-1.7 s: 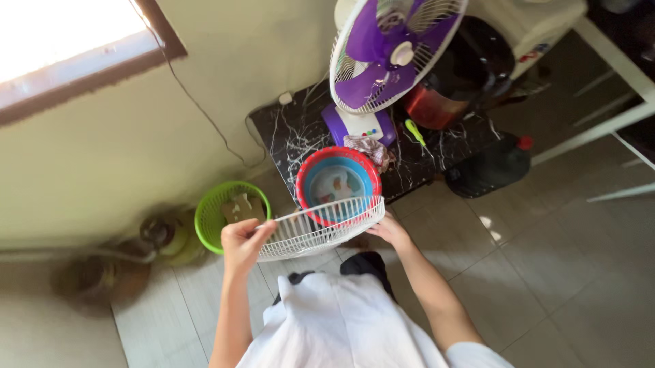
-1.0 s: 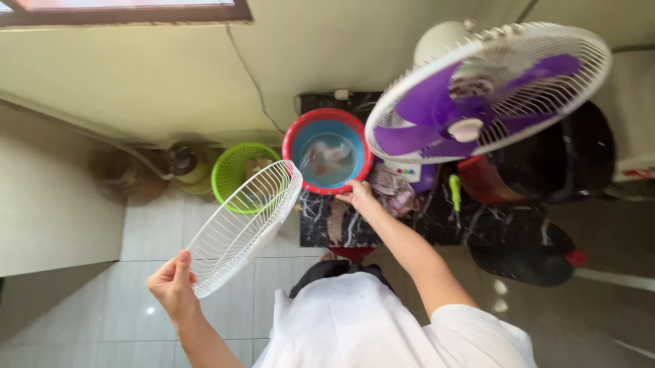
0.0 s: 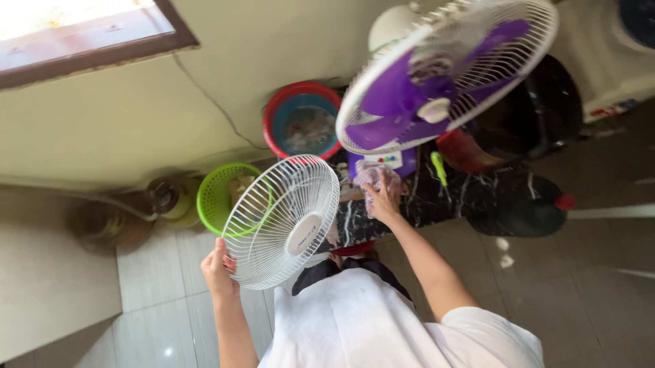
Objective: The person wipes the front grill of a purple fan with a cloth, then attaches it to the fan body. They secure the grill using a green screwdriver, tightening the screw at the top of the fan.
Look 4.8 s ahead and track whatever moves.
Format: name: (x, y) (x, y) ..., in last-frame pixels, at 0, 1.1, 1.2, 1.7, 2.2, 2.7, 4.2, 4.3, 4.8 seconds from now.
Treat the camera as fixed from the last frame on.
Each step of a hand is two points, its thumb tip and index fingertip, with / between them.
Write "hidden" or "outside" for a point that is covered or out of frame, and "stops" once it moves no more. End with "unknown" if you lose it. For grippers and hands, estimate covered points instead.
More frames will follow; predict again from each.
white wire fan grill: (283, 222) (336, 229) (337, 230) (348, 228) (336, 232) (328, 223) (350, 181) (352, 176) (350, 172)
pink patterned cloth: (378, 182) (505, 191) (506, 194) (504, 197) (501, 191) (336, 171) (317, 127) stops
left hand: (218, 241)/(224, 263) (287, 269)/(306, 278) (289, 269)/(307, 278) (300, 270)/(319, 278) (293, 279)/(312, 285) (283, 263)/(302, 272) (305, 168)/(306, 177) (312, 163)/(306, 169) (302, 184)/(282, 187)
right hand: (372, 207)/(363, 181) (511, 180)/(515, 178) (503, 183)/(519, 177) (416, 201)/(421, 195) (489, 181)/(507, 180) (348, 168)/(352, 156) (384, 197)/(404, 188) (381, 196)/(402, 187) (386, 192)/(405, 186)

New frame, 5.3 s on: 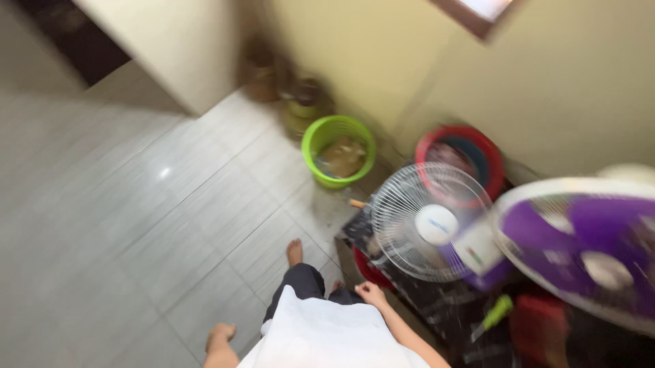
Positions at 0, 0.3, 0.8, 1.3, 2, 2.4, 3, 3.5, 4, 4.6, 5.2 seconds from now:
pink tissue pack: hidden hidden hidden outside (58, 92) (188, 142) (332, 247) (404, 265) (428, 282) (453, 291) (449, 277)
white tissue wipe: hidden hidden hidden hidden hidden (167, 154) (343, 290) (417, 312) (421, 302) (460, 316) (484, 317)
left hand: (249, 304)/(238, 316) (214, 323)/(219, 332) (106, 295)/(118, 300) (55, 254)/(73, 252) (8, 101)/(60, 94) (155, 135)/(187, 138) (320, 231)/(337, 241) (396, 251)/(405, 261) (417, 266)/(426, 274) (459, 274)/(457, 281) (448, 265)/(440, 259)
right hand: (348, 280)/(354, 284) (292, 254)/(297, 256) (226, 202)/(232, 202) (97, 45)/(99, 28) (19, 90)/(14, 73) (167, 157)/(176, 143) (336, 299)/(360, 302) (422, 324)/(443, 325) (425, 289)/(451, 290) (466, 308)/(472, 301) (500, 311)/(493, 306)

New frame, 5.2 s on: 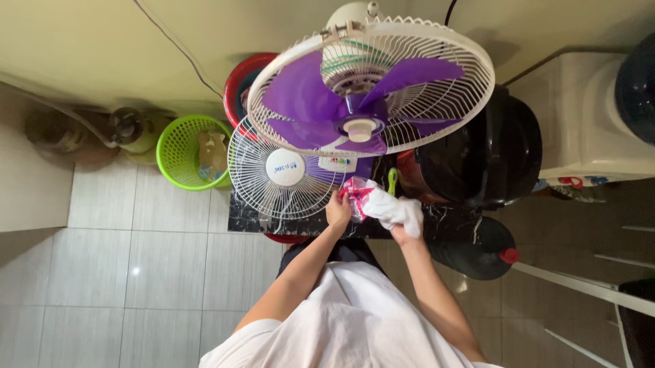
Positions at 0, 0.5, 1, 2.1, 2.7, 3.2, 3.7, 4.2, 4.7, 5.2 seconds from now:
white wire fan grill: (285, 167) (285, 167) (285, 167) (267, 186) (273, 235) (305, 264) (299, 254) (318, 253) (311, 250) (307, 243)
pink tissue pack: (358, 196) (361, 213) (391, 165) (356, 178) stops
white tissue wipe: (395, 211) (401, 210) (395, 219) (358, 259) (328, 292) (249, 258) (350, 224) (241, 270) (380, 226) (308, 244)
left hand: (348, 190)/(342, 188) (354, 205)/(357, 193) (384, 165)/(368, 145) (195, 178)/(213, 189) (206, 222)/(208, 242) (242, 240)/(248, 259) (222, 234)/(240, 243) (223, 234)/(226, 258) (217, 229)/(222, 252) (208, 221)/(213, 242)
right hand: (402, 197)/(396, 196) (413, 191)/(407, 187) (405, 207)/(401, 199) (379, 245)/(372, 243) (332, 280)/(335, 272) (243, 275)/(245, 274) (359, 233)/(353, 223) (232, 287)/(217, 285) (386, 251)/(381, 239) (316, 272)/(302, 264)

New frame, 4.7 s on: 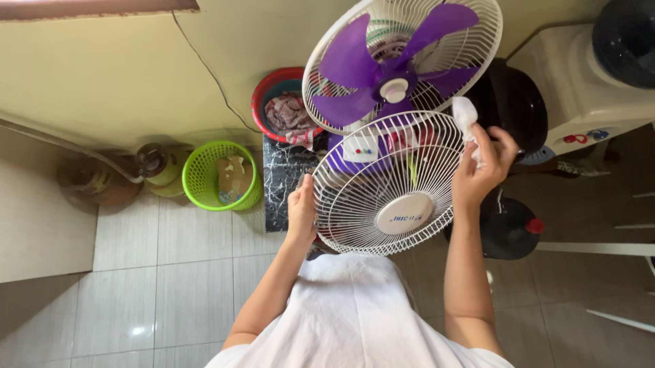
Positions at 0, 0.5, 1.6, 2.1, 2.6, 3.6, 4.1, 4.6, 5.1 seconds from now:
white wire fan grill: (391, 185) (384, 182) (386, 172) (383, 177) (366, 177) (329, 185) (324, 184) (334, 186) (336, 181)
white tissue wipe: (467, 121) (401, 160) (372, 161) (416, 123) (306, 195) (365, 194) (289, 233) (272, 237) (282, 220)
left hand: (307, 179)/(313, 199) (297, 175)/(303, 194) (304, 170)/(310, 191) (296, 174)/(301, 195) (280, 182)/(296, 185) (247, 201)/(262, 211) (247, 208)/(262, 220) (254, 211)/(271, 218) (256, 212)/(272, 215)
right hand: (474, 142)/(470, 129) (410, 185)/(400, 177) (375, 182)/(365, 168) (402, 155)/(398, 142) (326, 211)/(313, 204) (340, 188)/(350, 189) (302, 236)/(294, 224) (282, 243)/(266, 236) (287, 232)/(275, 223)

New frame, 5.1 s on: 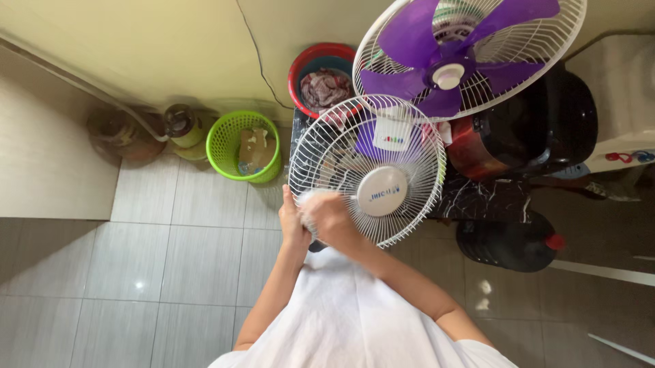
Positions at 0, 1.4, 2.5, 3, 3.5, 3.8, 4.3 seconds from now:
white wire fan grill: (368, 173) (357, 173) (380, 182) (382, 191) (376, 190) (369, 183) (362, 179)
white tissue wipe: (312, 204) (359, 201) (389, 151) (362, 166) (444, 146) (434, 145) (399, 156)
left hand: (284, 192)/(299, 198) (274, 189)/(288, 198) (312, 187)/(318, 209) (305, 193)/(308, 216) (292, 197)/(310, 201) (288, 195)/(297, 180) (355, 180)/(332, 197)
right hand: (316, 218)/(305, 207) (357, 217)/(349, 212) (381, 174)/(372, 162) (372, 176)/(360, 172) (443, 140)/(442, 138) (434, 140)/(433, 145) (399, 152)/(396, 153)

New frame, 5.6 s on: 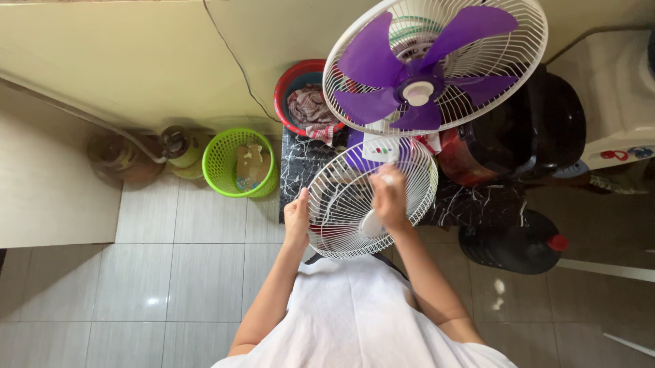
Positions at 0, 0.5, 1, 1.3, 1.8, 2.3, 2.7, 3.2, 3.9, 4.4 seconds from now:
white wire fan grill: (370, 198) (369, 187) (371, 190) (372, 186) (375, 192) (375, 179) (381, 184) (373, 184) stops
white tissue wipe: (389, 177) (359, 195) (399, 186) (375, 213) (381, 196) (341, 206) (333, 216) (380, 180) (398, 184) (443, 156)
left hand: (304, 192)/(306, 211) (296, 189)/(311, 197) (293, 193)/(307, 205) (291, 192)/(306, 202) (297, 192)/(306, 207) (294, 191)/(310, 200) (295, 192)/(313, 197) (293, 194)/(308, 205) (294, 196)/(304, 211) (290, 201)/(302, 216)
right hand: (373, 181)/(370, 176) (356, 202)/(353, 191) (392, 186)/(392, 179) (377, 228)/(369, 222) (373, 202)/(383, 188) (346, 218)/(350, 216) (337, 224)/(330, 221) (379, 183)/(373, 181) (393, 181)/(390, 175) (437, 150)/(439, 143)

